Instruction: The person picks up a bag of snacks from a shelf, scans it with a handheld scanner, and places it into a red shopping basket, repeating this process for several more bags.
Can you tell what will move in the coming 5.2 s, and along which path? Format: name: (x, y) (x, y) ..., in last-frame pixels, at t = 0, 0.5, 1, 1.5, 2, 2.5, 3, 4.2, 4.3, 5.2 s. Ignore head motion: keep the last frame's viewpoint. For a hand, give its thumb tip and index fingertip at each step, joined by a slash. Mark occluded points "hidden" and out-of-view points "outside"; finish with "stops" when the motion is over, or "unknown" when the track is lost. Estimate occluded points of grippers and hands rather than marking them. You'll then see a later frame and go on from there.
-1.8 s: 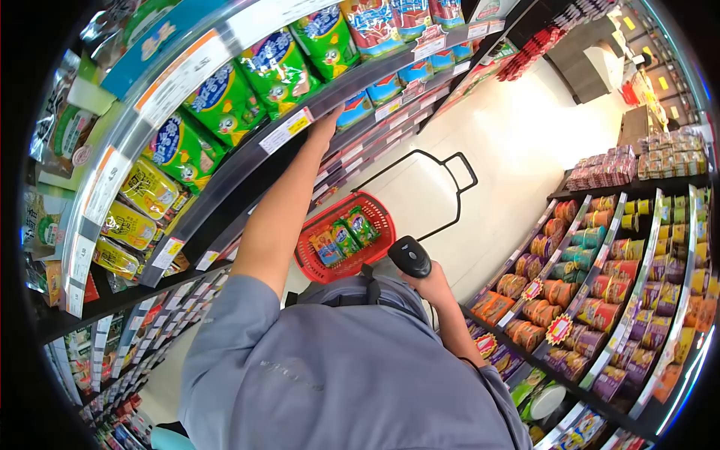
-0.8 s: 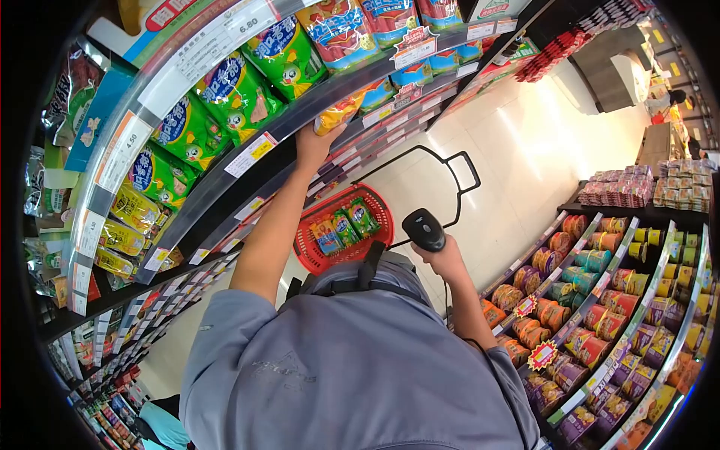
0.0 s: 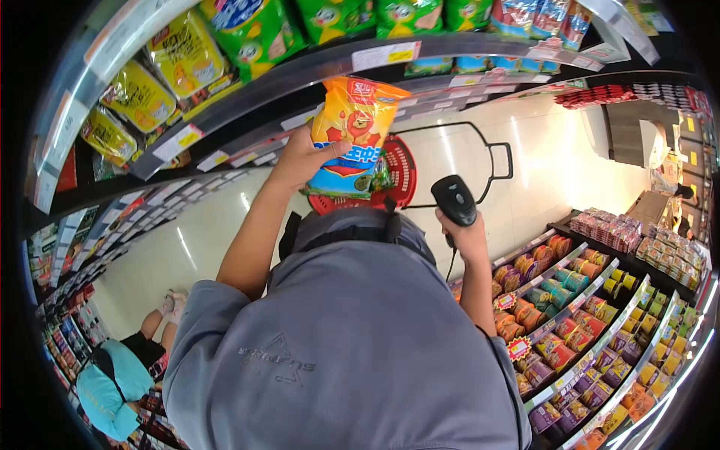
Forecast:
black handheld barcode scanner: (453, 199) (394, 237) (356, 237) (374, 232) (391, 231) (392, 236) (430, 216) (498, 203) (493, 201) (397, 241)
orange and blue snack bag: (352, 137) (277, 150) (286, 158) (328, 182) (350, 177) (359, 176) stops
orange and blue snack bag: (450, 63) (450, 63) (450, 63) (450, 63) (450, 63) (450, 63) (450, 63) (395, 98) (390, 117) (329, 163)
left hand: (351, 143)/(346, 120) (283, 142)/(305, 162) (305, 155)/(320, 171) (314, 173)/(321, 177) (346, 180)/(344, 180) (351, 181)/(346, 180) (374, 177)/(372, 178) (376, 94)/(375, 89) (372, 123)/(374, 114) (347, 160)/(368, 177)
right hand: (438, 213)/(442, 216) (375, 264)/(380, 242) (336, 259)/(342, 240) (366, 245)/(369, 237) (387, 236)/(389, 232) (387, 240)/(389, 235) (422, 226)/(424, 218) (489, 216)/(492, 219) (484, 215)/(486, 218) (384, 265)/(386, 247)

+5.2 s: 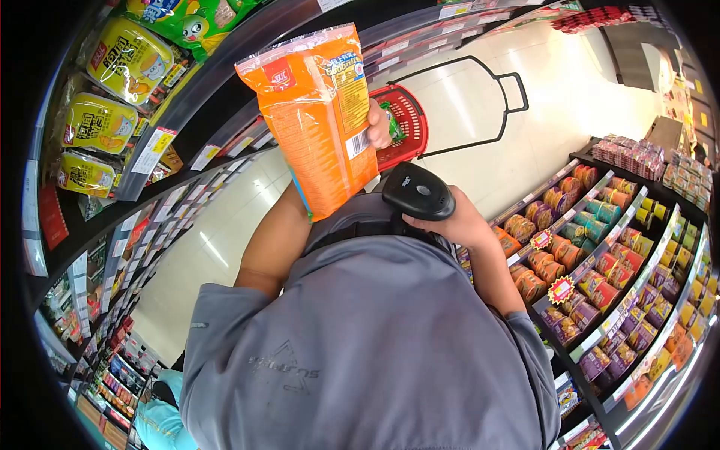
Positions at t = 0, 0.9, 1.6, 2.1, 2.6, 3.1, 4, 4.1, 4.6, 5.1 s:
black handheld barcode scanner: (419, 192) (407, 206) (407, 211) (415, 200) (445, 187) (482, 122) (536, 99) (535, 97) (511, 117) (425, 187)
orange and blue snack bag: (315, 118) (342, 151) (342, 141) stops
orange and blue snack bag: outside outside outside outside outside outside outside outside (398, 88) (336, 154)
left hand: (336, 110)/(367, 124) (331, 147)/(335, 150) (337, 141)/(333, 144) (350, 175)/(351, 179) (336, 149)/(337, 150) (371, 89)/(371, 90) outside outside (352, 67)/(389, 62) (345, 137)/(362, 144)
right hand: (408, 223)/(407, 201) (398, 220)/(398, 215) (398, 215)/(401, 214) (406, 210)/(410, 206) (433, 209)/(436, 197) (478, 143)/(477, 125) (536, 117)/(531, 112) (534, 115)/(529, 108) (507, 136)/(508, 132) (421, 213)/(421, 199)

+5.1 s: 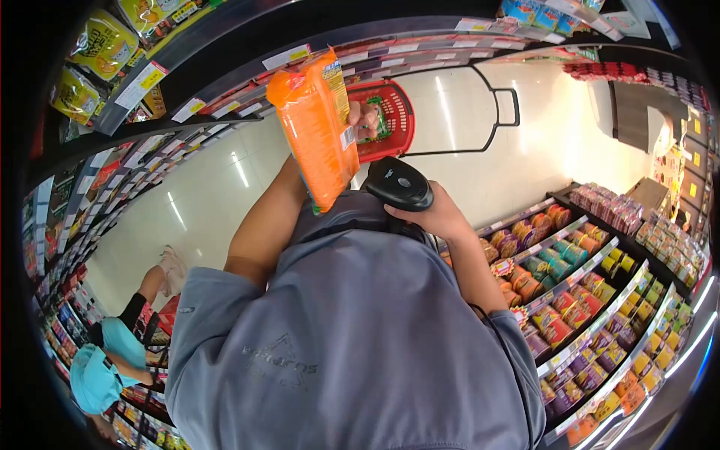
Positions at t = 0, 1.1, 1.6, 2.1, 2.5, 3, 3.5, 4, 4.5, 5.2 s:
black handheld barcode scanner: (399, 184) (399, 196) (398, 207) (427, 214) (442, 209) (478, 143) (496, 156) (497, 149) (509, 143) (448, 177)
orange and blue snack bag: (317, 129) (345, 128) (352, 122) stops
orange and blue snack bag: (518, 11) (518, 11) (518, 11) (518, 11) (518, 11) (518, 11) (518, 11) (500, 1) (444, 69) (393, 107)
left hand: (330, 114)/(346, 126) (345, 120)/(345, 123) (346, 135)/(341, 136) (336, 150)/(332, 153) (313, 119)/(311, 121) (471, 29)/(466, 31) outside outside (409, 35)/(438, 47) (415, 109)/(414, 120)
right hand: (389, 209)/(392, 195) (391, 201)/(394, 197) (392, 211)/(395, 208) (420, 224)/(426, 228) (430, 216)/(435, 224) (469, 154)/(474, 160) (488, 163)/(494, 170) (490, 159)/(497, 164) (500, 153)/(505, 162) (439, 197)/(438, 191)

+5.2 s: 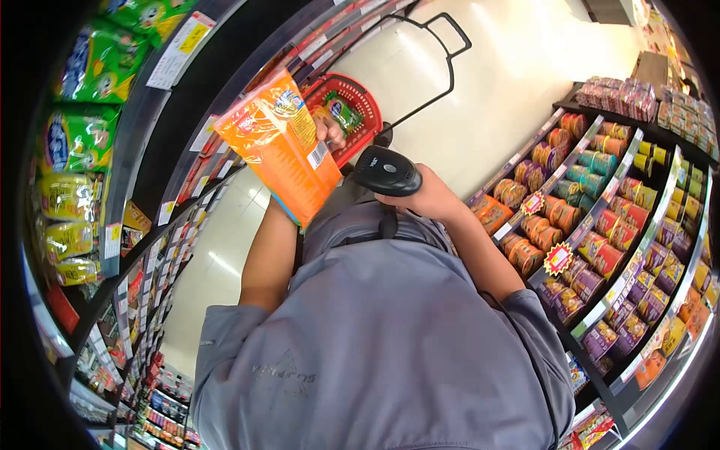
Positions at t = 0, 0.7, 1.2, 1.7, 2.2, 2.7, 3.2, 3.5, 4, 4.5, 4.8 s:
black handheld barcode scanner: (386, 171) (417, 182) (421, 190) (446, 170) (457, 96) (489, 71) (488, 63) (487, 56) (461, 94) (384, 159) (395, 165)
orange and blue snack bag: (281, 146) (334, 115) (341, 107) stops
orange and blue snack bag: outside outside outside outside outside outside outside outside (349, 51) (278, 131) (295, 163)
left hand: (309, 129)/(317, 138) (334, 118)/(331, 114) (342, 131)/(340, 139) (317, 151)/(319, 156) outside outside outside outside (349, 38)/(380, 53) (290, 123)/(315, 122) (277, 150)/(296, 148)
right hand: (381, 200)/(384, 188) (411, 190)/(413, 183) (416, 199)/(419, 195) (441, 184)/(450, 185) (455, 110)/(465, 115) (487, 81)/(495, 88) (488, 74)/(495, 79) (487, 67)/(493, 70) (461, 118)/(461, 106) (385, 185)/(386, 168) (393, 181)/(396, 174)

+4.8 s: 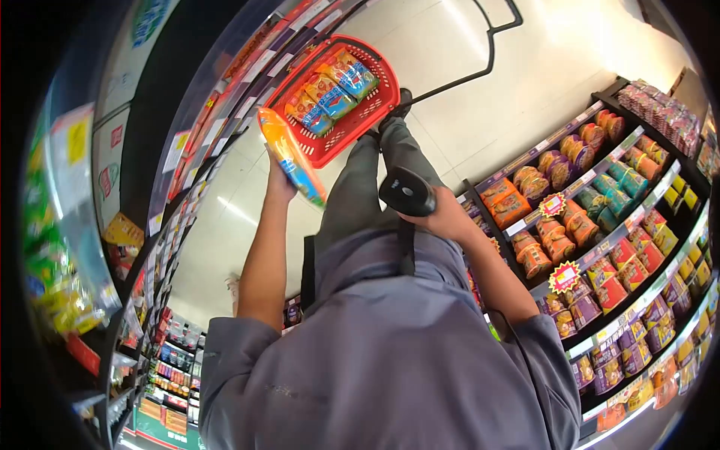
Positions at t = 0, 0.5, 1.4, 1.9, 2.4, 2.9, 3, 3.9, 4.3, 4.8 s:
black handheld barcode scanner: (407, 192) (437, 180) (447, 188) (493, 150) (557, 98) (567, 103) (564, 98) (447, 198) (393, 190) (423, 175)
orange and blue snack bag: (291, 156) (337, 96) (329, 95) stops
orange and blue snack bag: hidden hidden hidden hidden hidden hidden hidden (282, 152) (287, 179) (309, 123)
left hand: (267, 145)/(292, 138) (316, 88)/(328, 89) (332, 139)/(336, 146) (370, 1)/(374, 4) unknown
right hand: (402, 217)/(407, 202) (430, 192)/(433, 182) (442, 205)/(451, 197) (485, 165)/(493, 171) (550, 109)/(552, 117) (559, 115)/(566, 122) (556, 109)/(564, 116) (438, 240)/(439, 221) (390, 222)/(397, 210) (417, 194)/(420, 183)

